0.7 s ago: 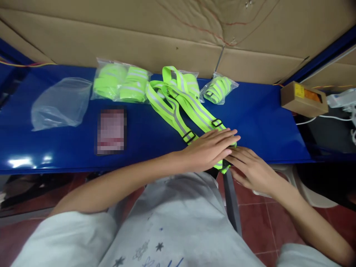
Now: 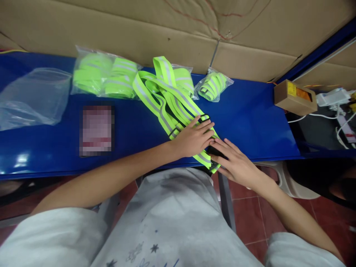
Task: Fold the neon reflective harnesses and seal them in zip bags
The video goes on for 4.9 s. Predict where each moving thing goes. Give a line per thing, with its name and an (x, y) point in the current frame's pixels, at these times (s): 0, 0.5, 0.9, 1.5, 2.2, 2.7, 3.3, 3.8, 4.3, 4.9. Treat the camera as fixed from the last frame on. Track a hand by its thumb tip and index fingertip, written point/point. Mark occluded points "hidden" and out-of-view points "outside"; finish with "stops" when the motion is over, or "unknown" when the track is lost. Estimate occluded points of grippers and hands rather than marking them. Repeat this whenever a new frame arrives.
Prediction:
neon reflective harness: (181, 113) (178, 114) (182, 116) (179, 112) (179, 116) (181, 116) (178, 115) (180, 116) (188, 126) (189, 132)
left hand: (211, 141)/(212, 135) (206, 140)/(212, 136) (204, 133)/(212, 129) (203, 129)/(210, 126) (203, 133)/(211, 128) (203, 136)/(211, 129) (200, 130)/(210, 125) (198, 128)/(209, 125) (203, 141)/(212, 137) (200, 135)/(211, 135)
right hand: (217, 166)/(209, 158) (214, 167)/(206, 161) (210, 172)/(206, 162) (194, 151)/(204, 152) (193, 168)/(195, 155) (183, 156)/(199, 150) (187, 142)/(192, 140) (188, 164)/(184, 146) (187, 159)/(193, 153) (186, 168)/(183, 144)

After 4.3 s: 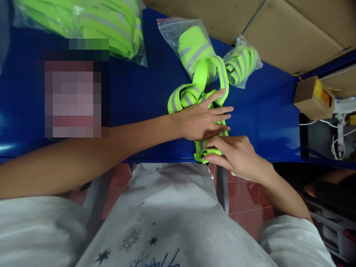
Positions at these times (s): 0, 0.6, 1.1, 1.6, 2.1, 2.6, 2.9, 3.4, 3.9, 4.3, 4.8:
neon reflective harness: (205, 115) (205, 122) (207, 127) (204, 130) (206, 132) (208, 132) (204, 133) (201, 144) (200, 142) (208, 144) (203, 151)
left hand: (221, 136)/(229, 132) (217, 128)/(228, 130) (219, 132)/(227, 130) (214, 136)/(216, 133) (209, 129)/(216, 128) (218, 119)/(223, 121) (215, 128)/(225, 125) (215, 127)/(225, 124) (214, 127)/(224, 122) (221, 120)/(226, 115) (227, 136)/(224, 149)
right hand: (204, 158)/(207, 149) (196, 164)/(197, 136) (198, 167)/(200, 147) (195, 151)/(197, 148) (193, 150)/(189, 138) (193, 160)/(191, 137) (195, 150)/(194, 138) (191, 143)/(202, 147) (182, 153)/(188, 138) (187, 168)/(189, 140) (188, 172)/(193, 150)

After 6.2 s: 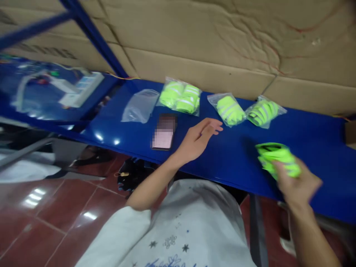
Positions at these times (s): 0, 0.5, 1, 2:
clear zip bag: (140, 106) (135, 99) (230, 170) (223, 161)
left hand: (216, 123)/(222, 125) (137, 109)/(119, 93) (214, 183)/(222, 159) (240, 180)/(241, 146)

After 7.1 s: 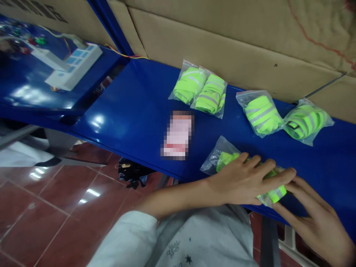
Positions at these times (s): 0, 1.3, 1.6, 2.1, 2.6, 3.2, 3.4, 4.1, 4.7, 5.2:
neon reflective harness: (253, 178) (246, 172) (232, 167) (260, 188) (265, 202) (257, 215) (258, 197) (244, 198) (240, 187) (234, 184)
clear zip bag: (245, 172) (239, 167) (236, 169) (257, 186) (268, 200) (259, 212) (259, 195) (246, 197) (243, 185) (236, 181)
left hand: (270, 195)/(293, 171) (254, 185)/(271, 158) (260, 195)/(274, 171) (282, 226)/(308, 177) (271, 196)/(264, 169) (242, 204)/(235, 197) (249, 187)/(248, 180) (248, 179)/(259, 182) (246, 160)/(249, 160) (242, 153)/(243, 153)
right hand: (276, 204)/(273, 184) (270, 198)/(271, 180) (253, 200)/(250, 193) (280, 221)/(281, 211) (295, 213)/(316, 213) (294, 217)/(288, 216) (296, 192)/(293, 189) (271, 215)/(264, 207) (262, 195)/(253, 176) (255, 191)/(247, 173)

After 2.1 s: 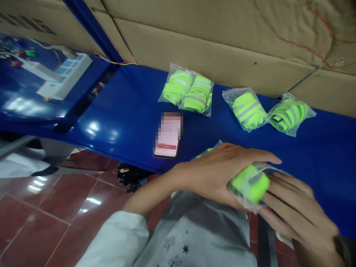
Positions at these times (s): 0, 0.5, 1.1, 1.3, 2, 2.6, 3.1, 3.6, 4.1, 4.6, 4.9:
neon reflective harness: (242, 178) (246, 190) (239, 202) (239, 186) (227, 189) (223, 178) (218, 176) (218, 176) (215, 181) (213, 174) (212, 172)
clear zip bag: (239, 177) (249, 189) (240, 200) (240, 184) (229, 187) (225, 176) (220, 174) (220, 173) (219, 175) (215, 169) (215, 166)
left hand: (258, 209)/(279, 163) (248, 183)/(244, 160) (223, 193)/(218, 188) (228, 177)/(226, 170) (228, 170)/(236, 172) (226, 153)/(228, 153) (223, 147)/(224, 146) (223, 149)/(223, 141) (227, 153)/(227, 147) (221, 146)/(215, 136) (219, 142)/(210, 130)
right hand: (263, 208)/(258, 197) (275, 198)/(289, 196) (273, 202)/(266, 201) (275, 180)/(271, 176) (253, 202)/(249, 196) (245, 185)/(236, 167) (240, 182)/(231, 166) (244, 177)/(243, 151) (234, 191)/(222, 173) (248, 168)/(242, 158) (246, 170)/(245, 168)

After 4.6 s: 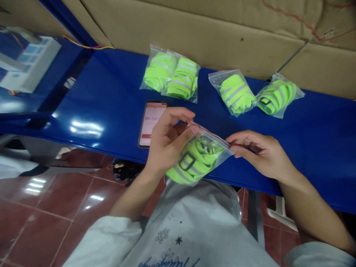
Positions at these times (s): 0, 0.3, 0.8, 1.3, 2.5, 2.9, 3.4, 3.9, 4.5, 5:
neon reflective harness: (195, 159) (194, 158) (198, 157) (200, 157) (201, 160) (200, 159) (203, 161) (202, 162) (204, 163) (203, 166)
clear zip bag: (197, 154) (198, 151) (201, 150) (202, 151) (202, 154) (202, 154) (204, 155) (204, 156) (206, 159) (205, 161)
left hand: (200, 128)/(194, 119) (198, 125)/(189, 113) (213, 151)/(203, 112) (216, 151)/(207, 114) (217, 152)/(210, 118) (215, 151)/(209, 118) (218, 153)/(212, 121) (218, 153)/(213, 121) (220, 156)/(216, 124) (221, 159)/(216, 125)
right hand: (231, 151)/(227, 142) (230, 153)/(230, 152) (231, 151)/(238, 153) (230, 146)/(234, 148) (227, 146)/(228, 148) (230, 152)/(230, 152) (228, 149)/(229, 150) (227, 148)/(226, 148) (225, 147)/(225, 147) (225, 152)/(225, 153)

